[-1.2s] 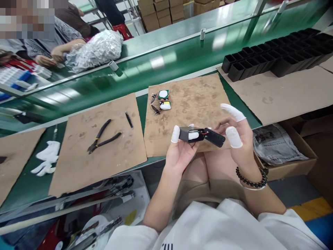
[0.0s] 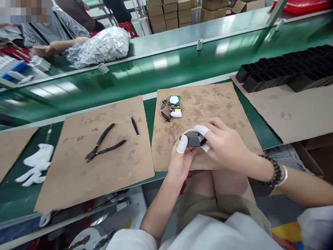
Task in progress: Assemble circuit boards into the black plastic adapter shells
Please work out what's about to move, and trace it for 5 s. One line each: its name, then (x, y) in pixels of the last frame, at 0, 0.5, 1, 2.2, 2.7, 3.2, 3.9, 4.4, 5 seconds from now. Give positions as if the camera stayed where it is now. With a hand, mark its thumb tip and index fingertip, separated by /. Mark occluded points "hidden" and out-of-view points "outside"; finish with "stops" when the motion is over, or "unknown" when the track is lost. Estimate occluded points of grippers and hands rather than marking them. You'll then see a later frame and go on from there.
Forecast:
black adapter with plug cover: (193, 139) (196, 64) (143, 95) stops
circuit board with plug cover: (176, 112) (176, 112) (177, 111) (187, 116) (187, 116) (188, 110) (189, 100) (244, 121) (247, 119)
black plastic adapter shell: hidden hidden hidden hidden (208, 120) (206, 119) (206, 119) (205, 118) (206, 134)
black plastic adapter shell: hidden hidden hidden hidden (204, 99) hidden hidden (215, 98) (215, 98)
left hand: (185, 133)/(191, 130) (203, 170)/(205, 150) (209, 166)/(209, 147) (204, 163)/(209, 148) (206, 164)/(209, 147) (206, 164)/(209, 147) (205, 164)/(207, 147) (206, 122)/(198, 106) (208, 144)/(204, 125)
right hand: (206, 138)/(193, 130) (195, 56)/(199, 65) (183, 107)/(174, 110) (257, 79)/(268, 73) (209, 109)/(193, 96) unknown

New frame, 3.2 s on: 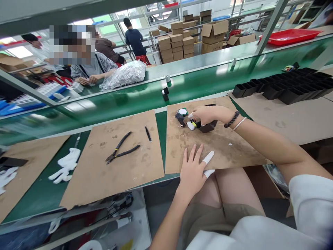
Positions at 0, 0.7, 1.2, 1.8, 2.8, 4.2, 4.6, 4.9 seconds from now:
circuit board with plug cover: (192, 120) (193, 112) (242, 129) (243, 126) (274, 156) (270, 177) (267, 177) (268, 182)
black plastic adapter shell: (208, 128) (208, 128) (208, 127) (209, 141) (218, 147) (231, 164) (230, 165) (231, 168)
left hand: (210, 168)/(212, 152) (209, 168)/(211, 152) (208, 130)/(201, 116) (210, 148)/(206, 132) (227, 163)/(223, 138) (259, 189)/(256, 152) (259, 190)/(256, 153) (259, 195)/(256, 156)

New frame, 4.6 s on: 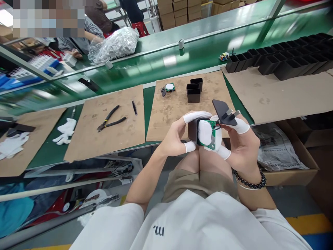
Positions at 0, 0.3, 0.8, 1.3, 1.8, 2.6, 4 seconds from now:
circuit board with plug cover: (208, 134) (205, 136) (198, 143) (187, 121) (182, 118) (180, 115) hidden
black plastic adapter shell: (194, 131) (193, 132) (197, 144) (184, 123) (181, 120) (180, 118) (180, 127)
left hand: (204, 146)/(210, 116) (201, 148)/(207, 119) (191, 158)/(205, 139) (189, 133)/(184, 114) (185, 132)/(183, 115) (171, 130)/(170, 118) (189, 130)/(177, 116)
right hand: (206, 143)/(218, 118) (209, 143)/(213, 121) (211, 135)/(211, 117) (192, 120)/(190, 115) (180, 123)/(179, 119) (182, 124)/(179, 115) (186, 124)/(183, 120)

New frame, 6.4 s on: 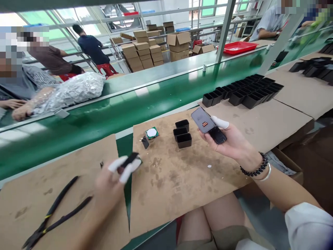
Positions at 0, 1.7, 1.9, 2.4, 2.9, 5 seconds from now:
black plastic adapter shell: (203, 120) (155, 112) stops
black plastic adapter shell: (184, 141) (184, 141) (184, 141) (184, 141) (193, 174) outside
circuit board with plug cover: hidden (150, 185) (147, 185) (182, 170) (222, 149) hidden

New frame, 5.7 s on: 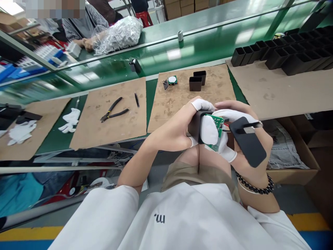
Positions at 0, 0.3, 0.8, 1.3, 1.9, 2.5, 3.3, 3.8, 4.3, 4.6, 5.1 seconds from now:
black plastic adapter shell: (196, 126) (196, 128) (191, 121) (187, 109) (181, 104) (181, 116) (178, 113) (182, 50) (171, 51) stops
black plastic adapter shell: (195, 84) (195, 84) (195, 84) (195, 84) (195, 84) (195, 84) (195, 84) (195, 84) (195, 84) (195, 84) (198, 95)
circuit board with plug cover: (211, 131) (209, 133) (195, 122) hidden hidden hidden (192, 122) (182, 86) (173, 53) (173, 53) hidden
circuit board with plug cover: hidden hidden (252, 43) (252, 43) (252, 43) (252, 43) (252, 43) (252, 43) (202, 54) (208, 70) (220, 99)
left hand: (211, 142)/(215, 116) (205, 142)/(213, 117) (201, 133)/(197, 116) (191, 121)/(191, 106) (163, 115)/(159, 104) (199, 126)/(186, 108) (176, 107)/(185, 113) (185, 113)/(185, 111) (187, 93)/(183, 81) (196, 91)/(190, 73) (203, 103)/(202, 87)
right hand: (213, 140)/(212, 118) (207, 147)/(211, 119) (201, 122)/(197, 110) (189, 116)/(188, 107) (189, 113)/(188, 108) (193, 119)/(188, 120) (188, 130)/(184, 101) (178, 51)/(181, 47) (190, 57)/(194, 53) (206, 66)/(204, 61) (222, 98)/(219, 90)

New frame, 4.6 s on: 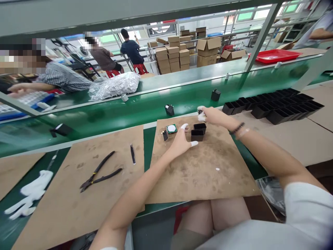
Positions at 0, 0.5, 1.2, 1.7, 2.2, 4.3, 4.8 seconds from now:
black plastic adapter shell: (197, 135) (201, 148) (197, 156) (206, 164) (196, 169) (230, 226) (228, 225)
circuit board with plug cover: (202, 115) (218, 141) (243, 151) (228, 160) (237, 163) hidden hidden
left hand: (198, 143)/(189, 125) (206, 155)/(202, 138) (192, 162)/(202, 147) (211, 175)/(204, 152) (203, 172)/(192, 165) (244, 229)/(243, 198) (241, 226)/(239, 196)
right hand: (203, 117)/(199, 112) (224, 149)/(219, 139) (257, 169)/(249, 162) (234, 191)/(248, 166) (246, 192)/(254, 174) unknown

